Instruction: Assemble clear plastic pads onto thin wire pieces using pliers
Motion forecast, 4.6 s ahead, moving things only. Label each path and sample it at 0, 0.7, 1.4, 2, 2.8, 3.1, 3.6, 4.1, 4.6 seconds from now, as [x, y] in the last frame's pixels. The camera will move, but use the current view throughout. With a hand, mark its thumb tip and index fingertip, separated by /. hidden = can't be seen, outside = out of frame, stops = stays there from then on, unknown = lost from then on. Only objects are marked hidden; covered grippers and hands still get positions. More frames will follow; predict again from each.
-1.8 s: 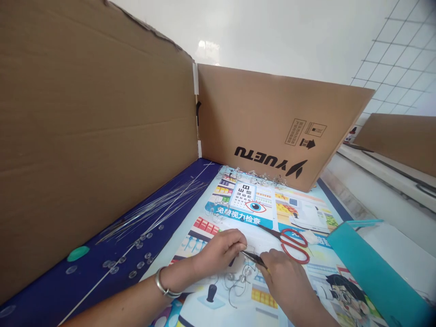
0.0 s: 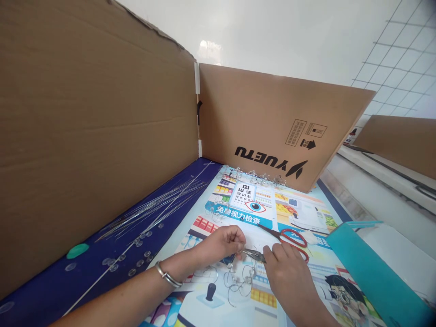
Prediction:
yellow-handled pliers: [258, 256] [256, 261] [257, 262] [260, 264] [256, 264] [255, 264] [253, 265] [253, 266] [257, 265]
thin looped wire piece: [240, 258] [234, 264] [233, 265] [235, 265] [232, 266] [231, 267] [228, 268] [228, 269] [234, 270]
left hand: [210, 242]/[206, 243] [207, 251]/[206, 249] [205, 252]/[205, 251] [207, 253]/[207, 251] [206, 253]/[205, 252] [206, 254]/[204, 253] [206, 258]/[204, 256] [206, 260]/[204, 257] [208, 264]/[204, 260]
right hand: [233, 256]/[226, 249] [233, 257]/[223, 251] [229, 260]/[223, 259] [228, 266]/[226, 268] [231, 261]/[224, 258] [229, 262]/[224, 260] [226, 264]/[223, 264] [227, 265]/[224, 268] [230, 265]/[228, 270]

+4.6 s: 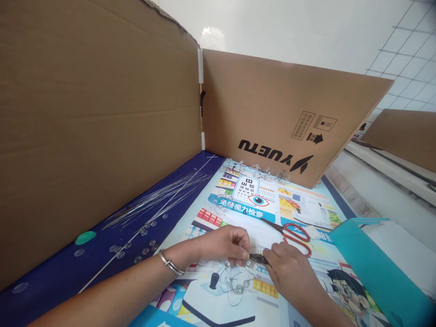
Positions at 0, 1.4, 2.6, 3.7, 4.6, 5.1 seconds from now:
yellow-handled pliers: [261, 259] [261, 255] [265, 254] [267, 259] stops
thin looped wire piece: [238, 263] [243, 256] [246, 254] [248, 257] stops
left hand: [212, 256]/[208, 252] [208, 240]/[209, 244] [204, 235]/[209, 243] [206, 240]/[209, 248] [207, 237]/[210, 246] [208, 237]/[210, 246]

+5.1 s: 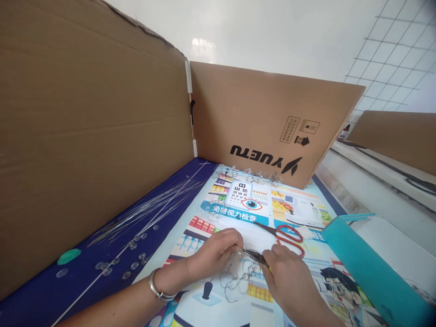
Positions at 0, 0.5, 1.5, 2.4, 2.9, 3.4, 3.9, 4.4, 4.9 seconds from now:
yellow-handled pliers: [260, 259] [261, 261] [263, 250] [260, 253] stops
thin looped wire piece: [240, 259] [241, 261] [241, 249] [246, 256] [245, 257] [245, 257] stops
left hand: [198, 242]/[200, 251] [200, 244]/[201, 254] [193, 238]/[197, 241] [195, 248]/[200, 251] [195, 246]/[200, 249] [198, 246]/[203, 250] [202, 249]/[205, 254] [202, 252]/[205, 257] [200, 252]/[200, 260]
right hand: [230, 260]/[227, 262] [231, 263]/[229, 266] [228, 250]/[231, 258] [219, 252]/[225, 262] [218, 253]/[221, 260] stops

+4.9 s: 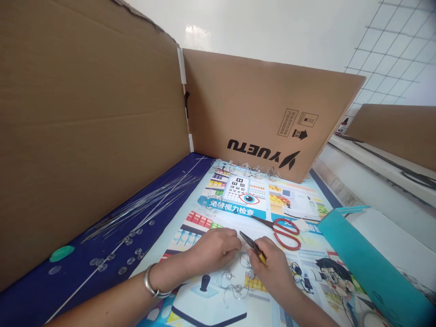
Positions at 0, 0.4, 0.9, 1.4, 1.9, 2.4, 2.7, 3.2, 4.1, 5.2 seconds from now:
thin looped wire piece: [243, 253] [242, 256] [242, 255] [241, 253] [240, 253] [239, 252] [239, 250] [236, 247] [234, 248] [233, 250]
left hand: [197, 245]/[198, 253] [196, 249]/[194, 255] [194, 249]/[195, 255] [194, 239]/[198, 245] [196, 241]/[196, 246] [192, 238]/[195, 242] [192, 236]/[194, 239] [188, 231]/[192, 234] [187, 234]/[192, 237] [186, 235]/[192, 238]
right hand: [213, 248]/[217, 254] [213, 249]/[217, 255] [212, 248]/[215, 255] [214, 247]/[217, 254] [213, 248]/[215, 254] [213, 248]/[216, 254] [213, 247]/[216, 254] [217, 248]/[219, 250] [221, 248]/[220, 249] [216, 252]/[220, 262]

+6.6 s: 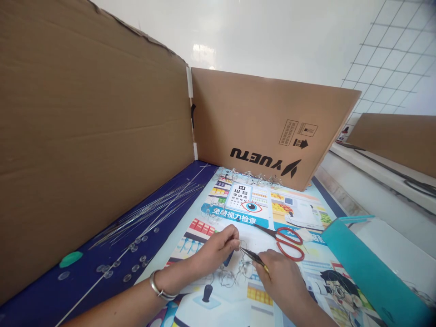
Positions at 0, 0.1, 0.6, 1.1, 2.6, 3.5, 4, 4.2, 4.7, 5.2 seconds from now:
left hand: [200, 237]/[198, 243] [200, 239]/[198, 244] [200, 239]/[197, 246] [201, 243]/[198, 249] [200, 239]/[195, 249] [202, 247]/[196, 258] [203, 248]/[196, 260] [202, 247]/[195, 259] [202, 246]/[196, 256] [201, 252]/[198, 258]
right hand: [222, 260]/[224, 266] [222, 259]/[224, 266] [221, 260]/[222, 265] [223, 259]/[222, 258] [223, 259]/[219, 252] [219, 263]/[220, 265] stops

